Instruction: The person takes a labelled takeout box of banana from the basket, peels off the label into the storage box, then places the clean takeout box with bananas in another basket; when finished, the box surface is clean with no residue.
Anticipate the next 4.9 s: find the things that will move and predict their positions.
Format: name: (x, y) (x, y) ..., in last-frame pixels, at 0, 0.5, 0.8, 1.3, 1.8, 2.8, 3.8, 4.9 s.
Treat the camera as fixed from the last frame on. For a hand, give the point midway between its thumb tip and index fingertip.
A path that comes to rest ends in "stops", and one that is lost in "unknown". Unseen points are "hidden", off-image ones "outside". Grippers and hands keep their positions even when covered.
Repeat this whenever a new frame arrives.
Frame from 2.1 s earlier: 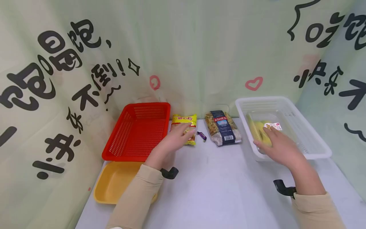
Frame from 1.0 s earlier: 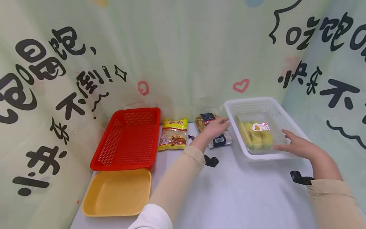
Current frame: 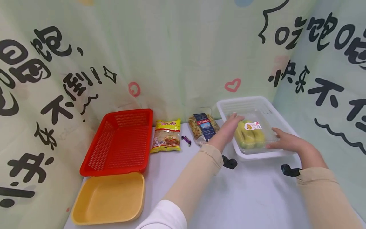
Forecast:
clear plastic takeout box of bananas: (252, 132) (252, 132) (252, 132) (256, 128) (255, 118) (237, 115) (205, 133) (201, 147)
white banana sticker label: (253, 126) (253, 126) (254, 126) (257, 122) (257, 112) (237, 108) (204, 127) (200, 141)
left hand: (244, 114) (244, 113) (244, 114) (245, 114) (246, 110) (224, 111) (190, 130) (183, 141)
right hand: (270, 136) (269, 136) (270, 135) (276, 131) (276, 124) (257, 122) (229, 126) (213, 119)

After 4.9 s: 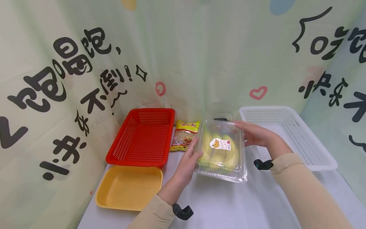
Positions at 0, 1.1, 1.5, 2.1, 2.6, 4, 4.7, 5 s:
clear plastic takeout box of bananas: (221, 151) (219, 145) (215, 145) (212, 148) (213, 151) (214, 157) (212, 168) (212, 170)
white banana sticker label: (220, 144) (219, 139) (215, 141) (210, 142) (210, 146) (210, 152) (210, 163) (209, 165)
left hand: (204, 143) (191, 144) (196, 144) (193, 144) (191, 144) (187, 142) (190, 153) (190, 157)
right hand: (236, 124) (248, 129) (246, 134) (245, 137) (243, 134) (244, 143) (240, 151) (238, 154)

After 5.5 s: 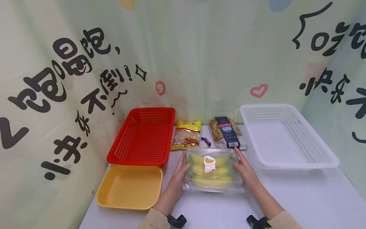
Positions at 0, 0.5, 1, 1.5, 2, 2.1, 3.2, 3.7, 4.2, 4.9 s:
white banana sticker label: (210, 164) (208, 163) (208, 163) (208, 163) (207, 163) (207, 163) (210, 158) (208, 157) (209, 155) (211, 154)
right hand: (238, 154) (241, 150) (226, 156) (216, 165) (216, 167) (216, 166) (217, 155) (214, 156) (214, 153) (217, 150)

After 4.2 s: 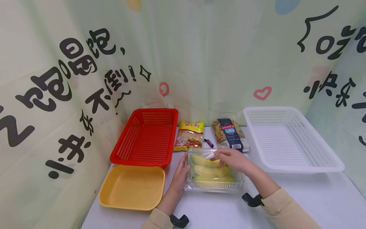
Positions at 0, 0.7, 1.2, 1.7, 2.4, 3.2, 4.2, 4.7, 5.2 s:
yellow plastic storage tray: (133, 188) (133, 188) (133, 188) (133, 188) (133, 188) (133, 188) (133, 188) (135, 188) (146, 188)

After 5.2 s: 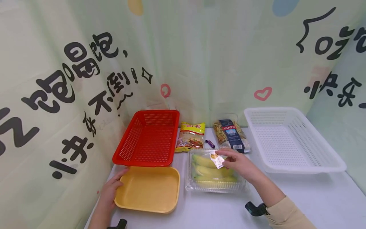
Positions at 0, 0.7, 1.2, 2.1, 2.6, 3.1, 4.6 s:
white banana sticker label: (218, 160) (218, 160) (217, 157) (191, 160) (171, 165) (152, 175) (139, 187)
right hand: (222, 157) (222, 156) (222, 154) (196, 157) (177, 163) (160, 171) (145, 182)

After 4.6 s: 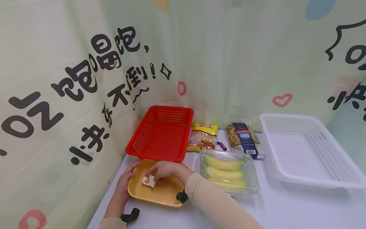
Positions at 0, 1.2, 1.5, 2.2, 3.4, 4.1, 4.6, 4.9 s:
left hand: (145, 166) (145, 166) (145, 166) (145, 166) (145, 166) (144, 164) (137, 159) (171, 157)
right hand: (155, 177) (155, 179) (155, 180) (154, 181) (155, 178) (181, 164) (227, 157) (241, 156)

